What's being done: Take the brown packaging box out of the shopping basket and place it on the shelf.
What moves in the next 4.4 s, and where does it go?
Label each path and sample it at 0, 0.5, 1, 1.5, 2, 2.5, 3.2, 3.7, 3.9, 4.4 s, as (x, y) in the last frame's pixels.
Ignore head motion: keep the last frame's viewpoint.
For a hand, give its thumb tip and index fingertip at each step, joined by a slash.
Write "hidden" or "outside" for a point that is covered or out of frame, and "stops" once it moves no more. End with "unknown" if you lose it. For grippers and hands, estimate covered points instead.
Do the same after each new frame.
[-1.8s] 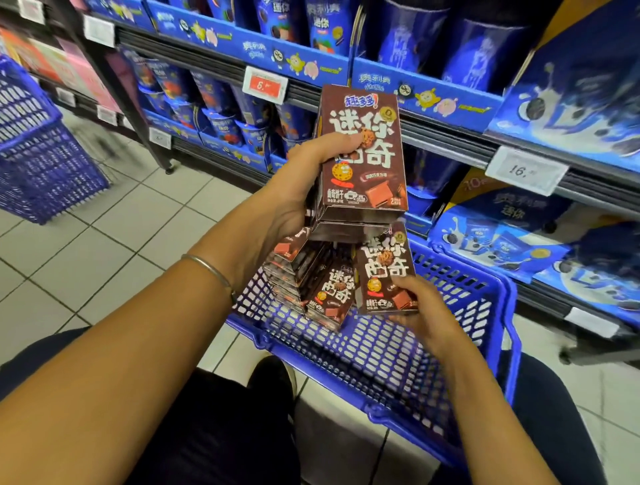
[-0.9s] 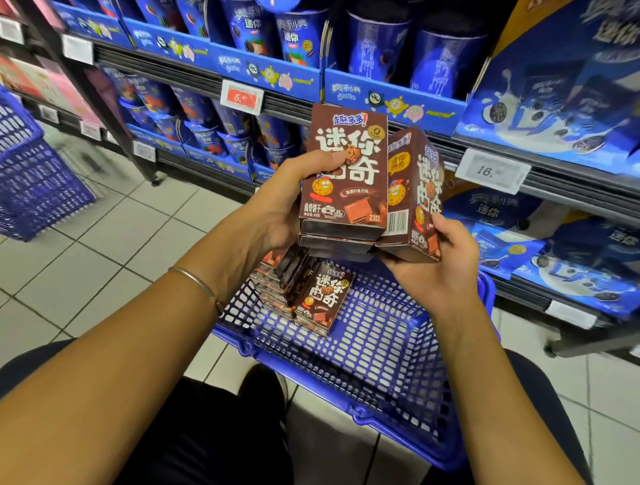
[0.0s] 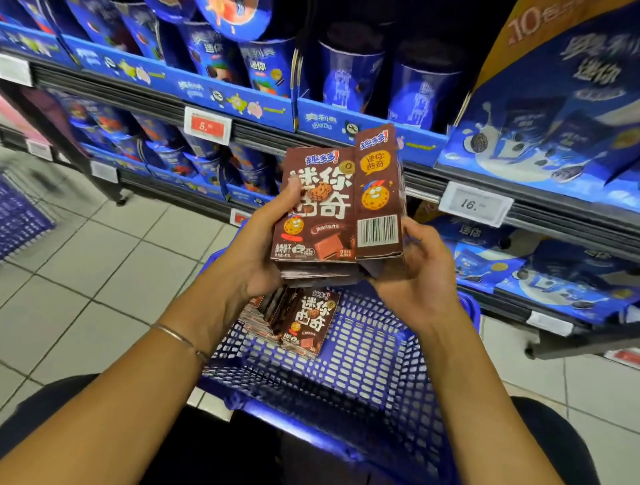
brown mini cookie box: (380, 196) outside hidden hidden hidden hidden hidden hidden hidden hidden
brown mini cookie box: (318, 207) outside hidden hidden hidden hidden hidden hidden hidden hidden
brown mini cookie box: (318, 270) (306, 66) hidden hidden hidden hidden hidden hidden hidden hidden
left hand: (305, 185)/(332, 211) outside unknown
right hand: (396, 222)/(370, 219) outside unknown

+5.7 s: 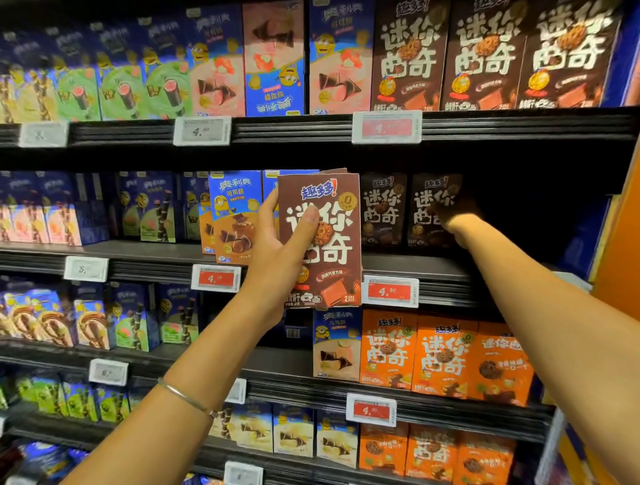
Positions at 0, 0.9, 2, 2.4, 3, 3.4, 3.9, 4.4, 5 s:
brown mini cookie box: (321, 240) (342, 249) (423, 230) (482, 219) (490, 214) (481, 212) stops
brown mini cookie box: hidden (355, 182) (353, 231) (351, 234) (358, 230) (361, 226) (363, 227) (379, 231) (410, 216)
left hand: (311, 210)/(286, 191) (335, 220)/(309, 199) (339, 217)/(330, 187) (328, 219)/(319, 187) (336, 214)/(322, 183) (339, 208)/(326, 178) (341, 209)/(329, 181) (357, 215)/(345, 185) (407, 233)/(405, 169)
right hand: (425, 205)/(450, 196) (375, 199)/(374, 176) (444, 231)/(440, 225) (498, 217)/(504, 213) (508, 229)/(520, 222) (492, 214)/(502, 207) (502, 217)/(511, 213) (398, 231)/(410, 207) (414, 224)/(431, 217)

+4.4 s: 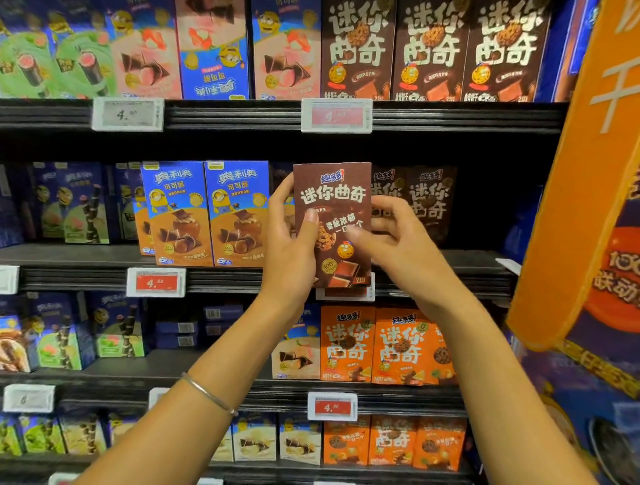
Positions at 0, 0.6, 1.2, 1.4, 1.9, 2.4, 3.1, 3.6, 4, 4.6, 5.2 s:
brown mini cookie box: (333, 225) (365, 209) (339, 214) (335, 212) (332, 211) (332, 210) (330, 209) (336, 208) (348, 205) hidden hidden
left hand: (310, 209)/(295, 177) (362, 226)/(358, 161) (338, 206)/(344, 167) (337, 207)/(333, 189) (334, 208)/(336, 174) (335, 210)/(347, 153) (339, 209)/(347, 155) (347, 211)/(360, 152) (378, 196)/(354, 146) (181, 464)/(194, 447) outside
right hand: (351, 225)/(364, 200) (369, 217)/(386, 209) (416, 203)/(439, 196) (422, 208)/(443, 198) (426, 206)/(441, 198) (442, 205)/(453, 205) (436, 204)/(442, 199) (435, 202)/(443, 198) (453, 195)/(459, 197) (331, 448)/(320, 440) outside

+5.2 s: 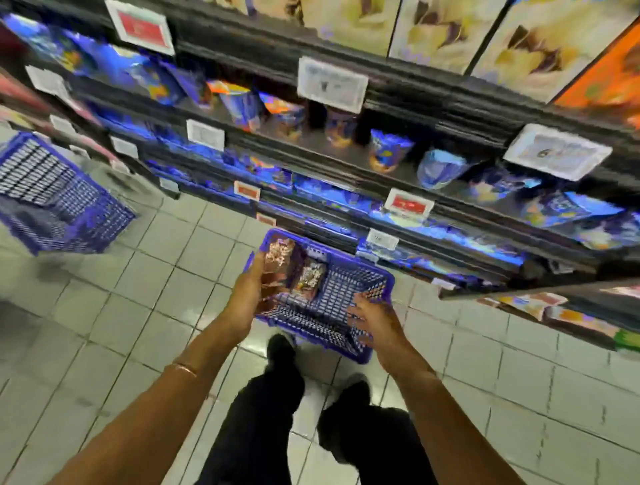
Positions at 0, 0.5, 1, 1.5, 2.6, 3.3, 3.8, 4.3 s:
brown mini cookie box: (280, 256) (280, 256) (284, 264) (293, 269) (272, 259) (265, 255) (266, 253) (262, 259)
brown mini cookie box: hidden hidden hidden hidden (278, 274) (310, 249) (290, 255) (285, 259)
left hand: (258, 252)/(284, 270) (252, 231)/(272, 241) (262, 238)/(274, 249) (297, 258)/(294, 257) (275, 248)/(261, 244) (265, 241)/(252, 241) (267, 241)/(266, 241) (291, 258)/(273, 244)
right hand: (353, 294)/(349, 302) (277, 258)/(284, 261) (282, 266)/(290, 262) (292, 271)/(294, 264) (277, 273)/(289, 273) (312, 262)/(319, 252) (301, 264)/(298, 259) (296, 268)/(291, 264)

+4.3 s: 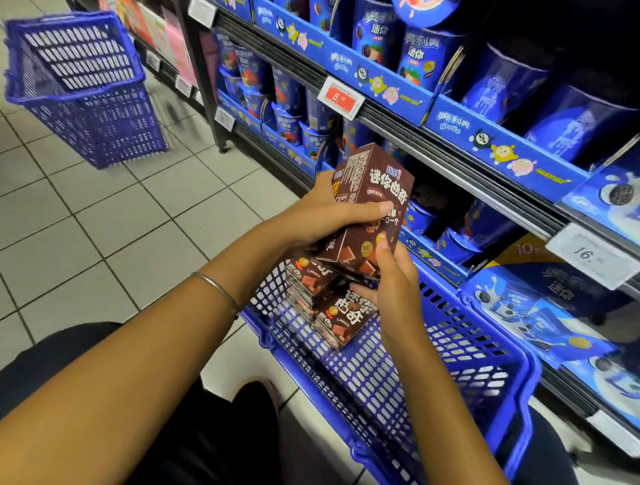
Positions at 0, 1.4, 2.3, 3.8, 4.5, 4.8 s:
brown mini cookie box: (325, 185) (312, 168) (329, 198) (351, 267) (361, 266) (364, 266)
brown mini cookie box: (366, 212) (349, 200) (349, 208) (350, 248) (362, 249) (364, 248)
brown mini cookie box: (311, 274) (353, 290) (390, 234) (348, 166) (368, 166) (374, 168)
brown mini cookie box: hidden (310, 278) hidden (318, 281) (340, 305) (369, 302)
left hand: (388, 202)/(350, 183) (364, 184)/(319, 166) (374, 192)/(330, 191) (300, 157)/(353, 196) (323, 156)/(373, 195) (329, 151)/(380, 195)
right hand: (378, 239)/(371, 229) (354, 309)/(360, 300) (404, 266)/(387, 253) (303, 279)/(326, 295) (344, 322)/(368, 334) (371, 310)/(381, 308)

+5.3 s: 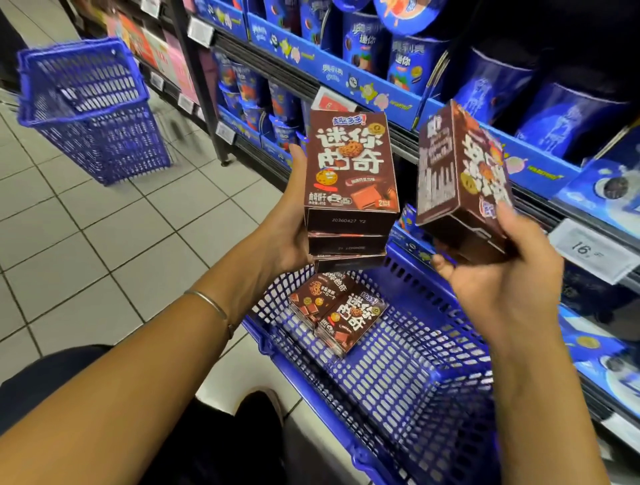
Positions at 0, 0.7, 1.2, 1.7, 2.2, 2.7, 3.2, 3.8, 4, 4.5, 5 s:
brown mini cookie box: (349, 263) (351, 270) (329, 190) (325, 201) (343, 96) hidden hidden hidden hidden hidden hidden
brown mini cookie box: (348, 245) (356, 255) (338, 195) (333, 206) (360, 113) hidden hidden hidden hidden hidden hidden
brown mini cookie box: (351, 168) (354, 204) (360, 196) (353, 207) (394, 115) hidden hidden hidden hidden hidden hidden
brown mini cookie box: (465, 182) (406, 171) (415, 182) (399, 163) outside hidden hidden hidden hidden hidden hidden
left hand: (303, 153)/(361, 193) (335, 153)/(372, 194) (358, 158)/(357, 196) (356, 170)/(345, 204) outside/(368, 150) unknown
right hand: (490, 209)/(468, 198) (426, 171)/(401, 171) (435, 190)/(406, 184) (416, 194)/(394, 191) (574, 6)/(494, 76) unknown

